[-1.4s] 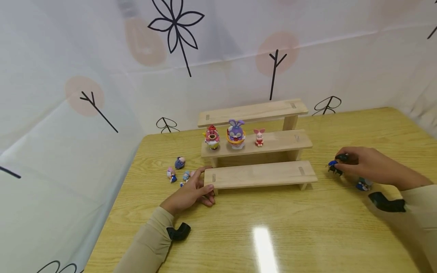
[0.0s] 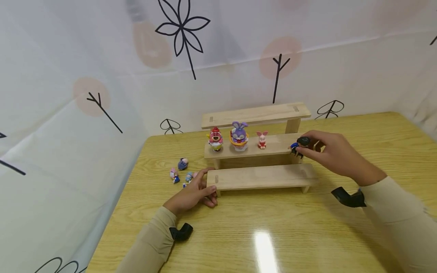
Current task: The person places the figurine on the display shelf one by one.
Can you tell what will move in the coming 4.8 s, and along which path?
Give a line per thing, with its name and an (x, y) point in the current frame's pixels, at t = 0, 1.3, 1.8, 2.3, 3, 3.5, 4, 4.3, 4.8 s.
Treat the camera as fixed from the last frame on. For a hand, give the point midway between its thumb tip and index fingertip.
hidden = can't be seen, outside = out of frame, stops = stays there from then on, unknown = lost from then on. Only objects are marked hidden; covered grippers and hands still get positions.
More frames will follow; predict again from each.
black-haired figurine in blue top: (300, 146) (286, 139) stops
right hand: (305, 150) (287, 137) (285, 137) (290, 134) (343, 146) (360, 162) (371, 175) (365, 176) (358, 179)

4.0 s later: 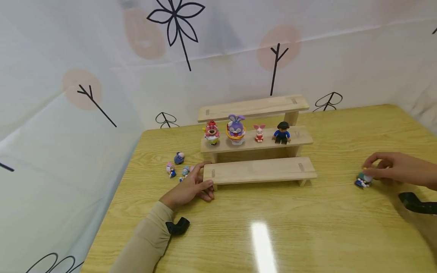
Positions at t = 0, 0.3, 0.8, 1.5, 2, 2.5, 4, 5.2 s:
white figurine with teal hat: (363, 180) (361, 181) (358, 182) (337, 167) (324, 152) (309, 136) (300, 131) (300, 131)
right hand: (369, 169) (363, 170) (356, 174) (340, 164) (329, 151) (316, 135) (326, 122) (317, 168)

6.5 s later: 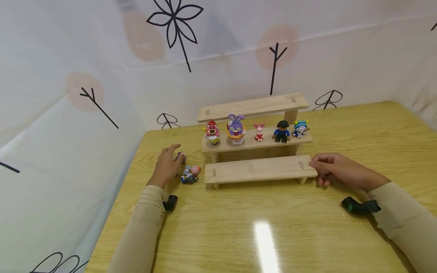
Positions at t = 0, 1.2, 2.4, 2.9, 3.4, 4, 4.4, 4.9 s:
blue-purple Eeyore figurine: (181, 157) (180, 159) (174, 147) (172, 133) (191, 139) (241, 155) (272, 159) (294, 162)
left hand: (188, 149) (190, 156) (184, 144) (180, 130) (198, 141) (252, 153) (286, 160) (308, 162)

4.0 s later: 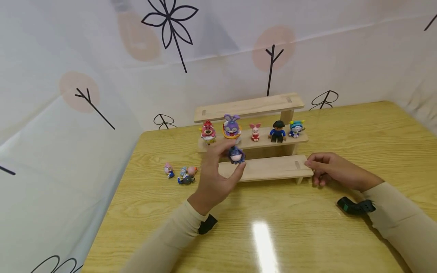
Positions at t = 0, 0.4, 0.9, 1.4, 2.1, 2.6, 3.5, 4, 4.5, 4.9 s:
blue-purple Eeyore figurine: (236, 155) (268, 159) (290, 162) (296, 163) stops
left hand: (247, 153) (281, 160) (304, 162) (309, 163) (311, 163) (311, 167) (266, 185) (218, 155) (194, 150) (197, 160)

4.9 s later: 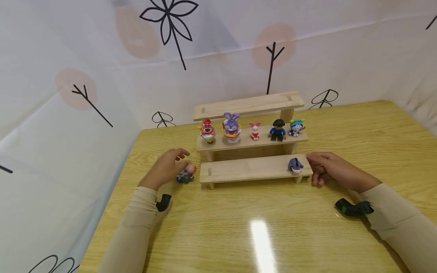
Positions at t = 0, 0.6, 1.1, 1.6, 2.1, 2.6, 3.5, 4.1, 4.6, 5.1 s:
pink duck figurine: (191, 168) (192, 169) (191, 169) (191, 167) (187, 159) (183, 149) (187, 141) (228, 152) (248, 155) (262, 158)
left hand: (196, 159) (200, 165) (201, 168) (202, 166) (198, 158) (194, 146) (198, 139) (239, 151) (260, 155) (274, 159)

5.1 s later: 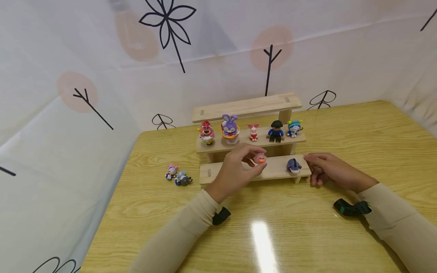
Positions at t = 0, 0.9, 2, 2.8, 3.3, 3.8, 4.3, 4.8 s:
pink duck figurine: (260, 159) (273, 167) stops
left hand: (272, 160) (284, 168) (286, 165) (279, 165) (260, 168) (233, 169) (205, 159) (193, 163)

